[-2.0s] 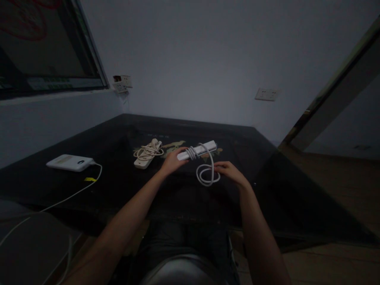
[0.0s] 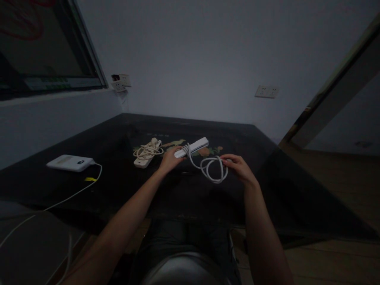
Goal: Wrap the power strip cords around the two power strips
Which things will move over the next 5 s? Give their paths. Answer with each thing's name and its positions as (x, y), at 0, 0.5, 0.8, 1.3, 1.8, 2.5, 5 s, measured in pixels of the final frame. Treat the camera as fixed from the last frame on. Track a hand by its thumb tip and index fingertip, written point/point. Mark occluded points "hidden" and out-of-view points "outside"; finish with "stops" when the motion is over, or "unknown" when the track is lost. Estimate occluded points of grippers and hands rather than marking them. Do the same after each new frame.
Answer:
white power strip with blue sockets and cord: (192, 147) (207, 175) (204, 155) (192, 143) (194, 151) (207, 177) (196, 156)
left hand: (184, 158)/(184, 148) (193, 179)/(200, 168) (192, 167)/(194, 155) (185, 155)/(182, 145) (185, 160)/(186, 149) (190, 182)/(199, 171) unknown
right hand: (222, 162)/(220, 158) (254, 149)/(257, 145) (230, 152)/(229, 150) (217, 168)/(214, 167) (234, 159)/(232, 158) (238, 149)/(237, 147) (250, 148)/(248, 146)

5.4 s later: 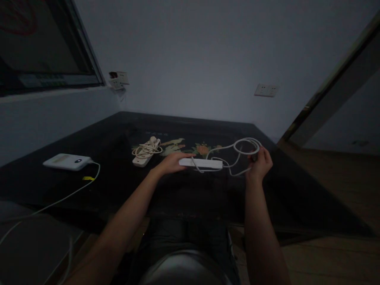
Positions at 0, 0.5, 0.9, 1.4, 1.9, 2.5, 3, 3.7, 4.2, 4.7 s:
white power strip with blue sockets and cord: (201, 164) (205, 150) (202, 146) (192, 136) (195, 139) (191, 141) (195, 150) (195, 137) (187, 143) (191, 146)
left hand: (189, 167)/(195, 156) (193, 164)/(195, 149) (193, 158)/(192, 146) (190, 151)/(183, 143) (190, 153)/(185, 143) (181, 152)/(183, 141) (182, 157)/(188, 143) (188, 153)/(186, 144) (189, 152)/(187, 148) (188, 148)/(190, 152)
right hand: (261, 148)/(258, 147) (235, 147)/(233, 145) (210, 157)/(211, 147) (190, 168)/(195, 157) (200, 161)/(199, 160) (203, 160)/(204, 162) (214, 154)/(212, 151) (210, 152)/(211, 156) (204, 157)/(203, 160) (201, 161)/(200, 163)

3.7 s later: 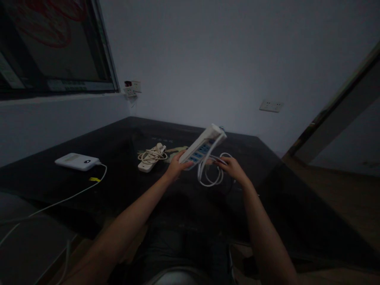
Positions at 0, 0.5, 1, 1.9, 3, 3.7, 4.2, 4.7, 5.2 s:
white power strip with blue sockets and cord: (201, 146) (193, 152) (197, 155) (194, 152) (195, 153) (202, 155) (205, 156) (192, 146) (184, 142)
left hand: (194, 163)/(191, 153) (194, 161)/(192, 157) (193, 157)/(195, 161) (190, 156)/(192, 158) (191, 157)/(193, 158) (196, 159)/(200, 159) (197, 162)/(203, 162) (185, 153)/(193, 153) (177, 149)/(186, 148)
right hand: (215, 162)/(215, 167) (208, 167)/(208, 170) (205, 171)/(204, 173) (217, 162)/(211, 160) (230, 155)/(225, 154) (212, 165)/(208, 157) (204, 169)/(199, 166) (210, 169)/(206, 159) (237, 158)/(232, 159)

